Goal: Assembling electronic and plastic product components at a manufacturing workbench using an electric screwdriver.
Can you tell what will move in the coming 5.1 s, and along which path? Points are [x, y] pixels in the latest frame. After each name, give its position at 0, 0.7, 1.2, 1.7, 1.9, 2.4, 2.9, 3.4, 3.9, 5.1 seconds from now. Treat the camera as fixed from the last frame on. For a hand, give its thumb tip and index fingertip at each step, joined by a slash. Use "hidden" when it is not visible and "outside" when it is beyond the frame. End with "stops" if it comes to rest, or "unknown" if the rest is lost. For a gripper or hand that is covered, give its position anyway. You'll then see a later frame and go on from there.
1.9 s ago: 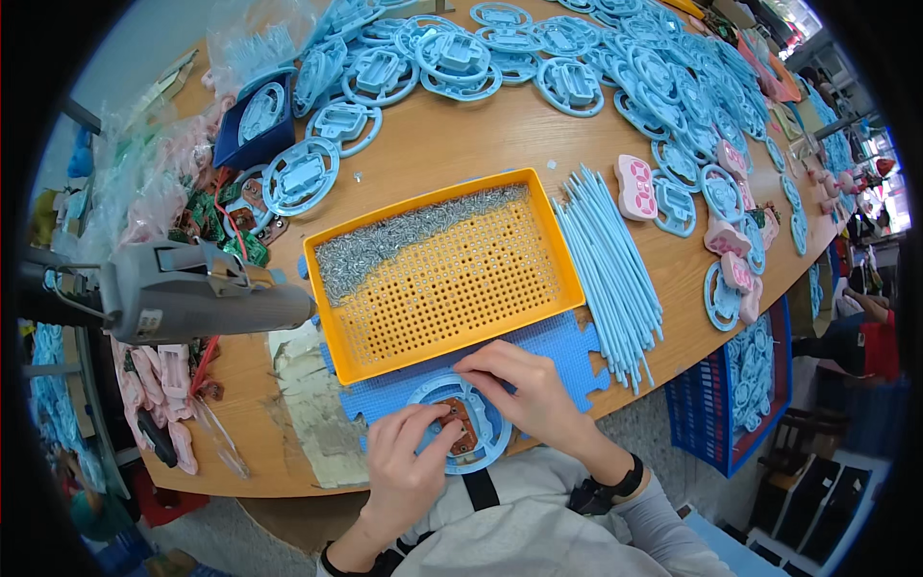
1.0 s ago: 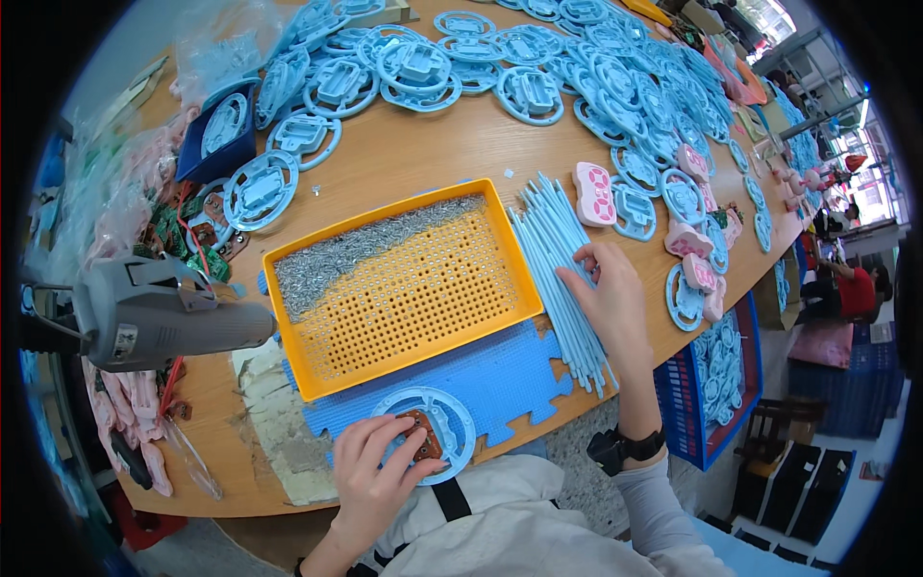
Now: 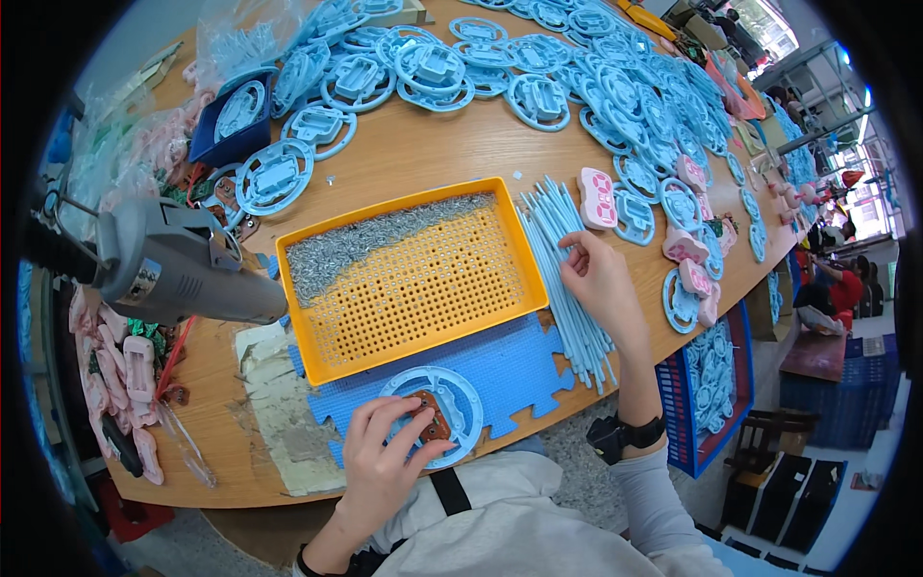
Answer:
thin light blue plastic rod: hidden [567, 355] [527, 378] [526, 373] stops
gray electric screwdriver: [183, 268] [183, 268] [183, 268] [183, 268] [183, 268] [183, 268] [194, 255] [674, 245] [654, 280] [532, 463]
right hand: [561, 269]/[566, 256] [561, 366]/[552, 356] [519, 394]/[498, 387] [519, 387]/[499, 382] [514, 386]/[497, 378] [510, 391]/[498, 376] [192, 334]/[210, 190] [766, 269]/[639, 178] [714, 361]/[614, 233] [529, 518]/[544, 475]

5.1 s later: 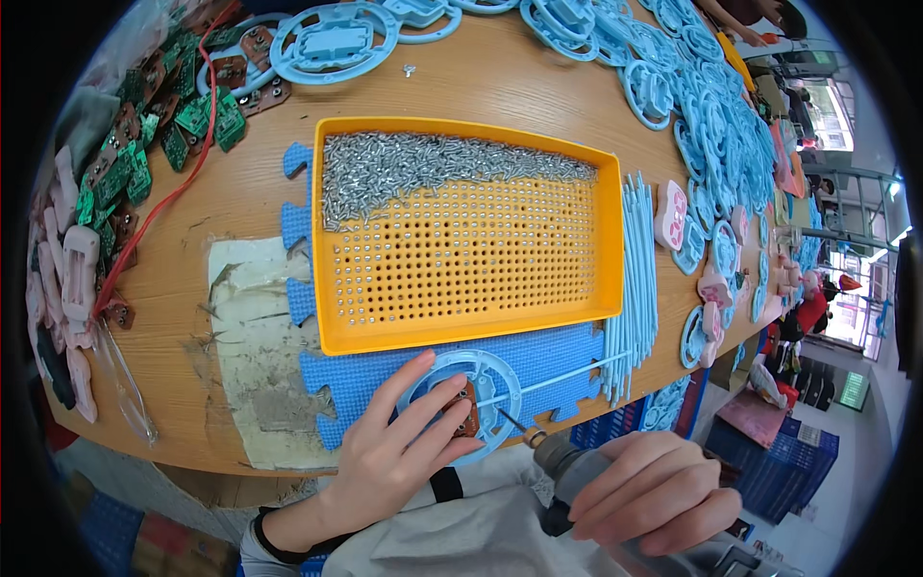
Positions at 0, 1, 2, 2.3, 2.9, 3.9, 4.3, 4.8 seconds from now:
gray electric screwdriver: [642, 516] [587, 503] [756, 363] [747, 353] [682, 514] [553, 543] [586, 535] [760, 358]
left hand: [464, 442]/[459, 408] [468, 445]/[466, 408] [465, 434]/[462, 410] [463, 433]/[460, 410] [464, 433]/[480, 402] [476, 429]/[479, 398] [468, 432]/[477, 399] [462, 437]/[474, 405]
right hand: [636, 571]/[653, 529] [562, 539]/[558, 519] [759, 438]/[738, 312] [750, 416]/[718, 299] outside/[702, 530] outside/[529, 573] outside [755, 434]/[739, 301]

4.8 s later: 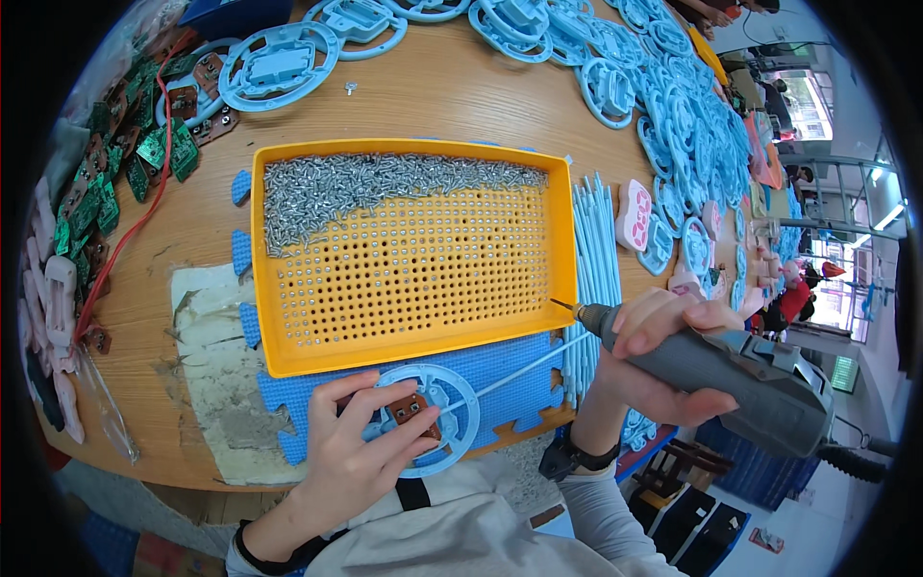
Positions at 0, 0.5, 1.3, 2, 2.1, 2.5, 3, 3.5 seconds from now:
gray electric screwdriver: [718, 372] [709, 363] [524, 555] [502, 556] [490, 559] [523, 551] [723, 380] [711, 358]
right hand: [723, 447]/[700, 307] [718, 417]/[677, 295] outside/[546, 566] outside outside/[499, 567] outside [729, 456]/[717, 310] [716, 408]/[674, 290]

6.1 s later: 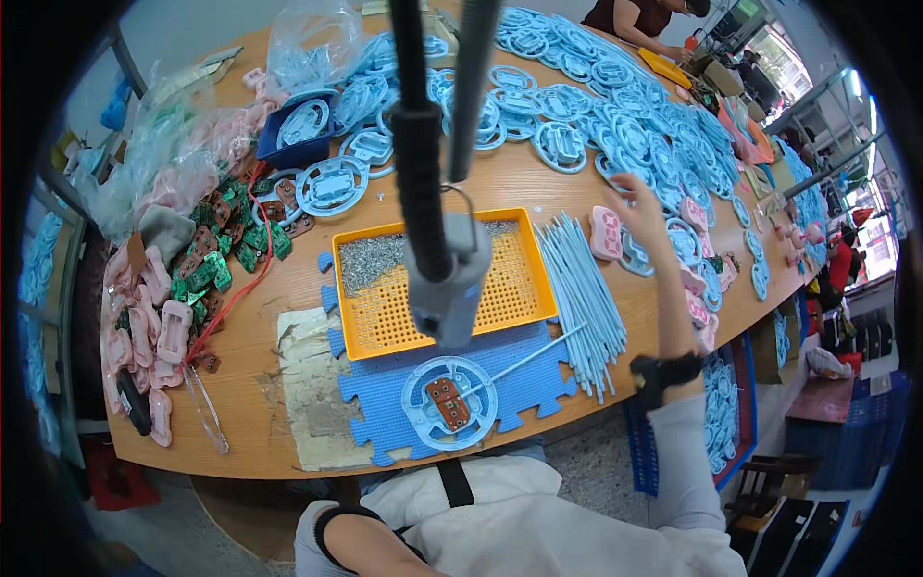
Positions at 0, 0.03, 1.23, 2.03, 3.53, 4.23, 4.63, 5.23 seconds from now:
light blue steering-wheel housing base: [448, 402] [448, 402] [448, 402] [448, 402] [371, 399] [401, 376] [402, 406] [346, 430]
thin light blue plastic rod: [525, 361] [525, 361] [525, 361] [525, 361] [537, 360] [534, 366] [534, 362] [518, 395]
light blue steering-wheel cover: [622, 172] [622, 172] [615, 169] [604, 193] [448, 404] [446, 400] [447, 404] [425, 452]
right hand: [599, 202]/[605, 180] [616, 190]/[624, 172] [619, 184]/[609, 141] [597, 221]/[607, 163] [467, 436]/[439, 381] [430, 444]/[409, 375] [440, 416]/[428, 358] [467, 440]/[454, 416]

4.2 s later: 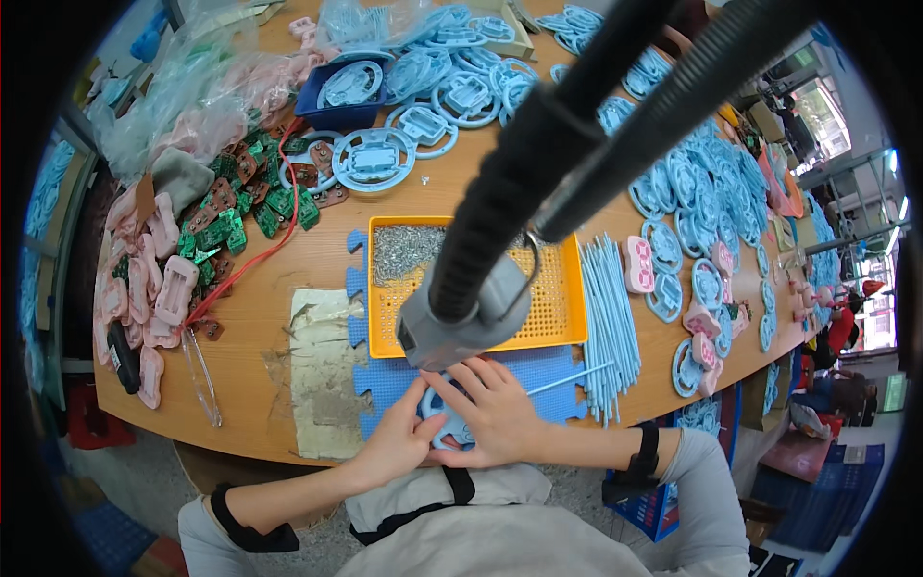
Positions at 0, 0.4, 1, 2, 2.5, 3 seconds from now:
light blue steering-wheel housing base: [464, 411] [468, 419] [447, 456] [461, 452] [482, 407] [485, 409]
thin light blue plastic rod: [555, 384] [558, 383] [544, 420] [527, 389] [534, 380] [539, 382]
gray electric screwdriver: [459, 314] [459, 314] [459, 314] [480, 316] [685, 355] [660, 303]
light blue steering-wheel cover: [464, 405] [468, 410] [449, 463] [468, 464] [484, 414] [486, 418]
left hand: [442, 416]/[433, 374] [461, 414]/[451, 378] [468, 472]/[471, 439] [482, 472]/[494, 439] [488, 454]/[522, 437] [509, 450]/[536, 420]
right hand: [439, 445]/[431, 374] [458, 422]/[454, 360] [482, 451]/[476, 427] [485, 414]/[515, 315] [716, 379]/[658, 280] [698, 372]/[644, 270]

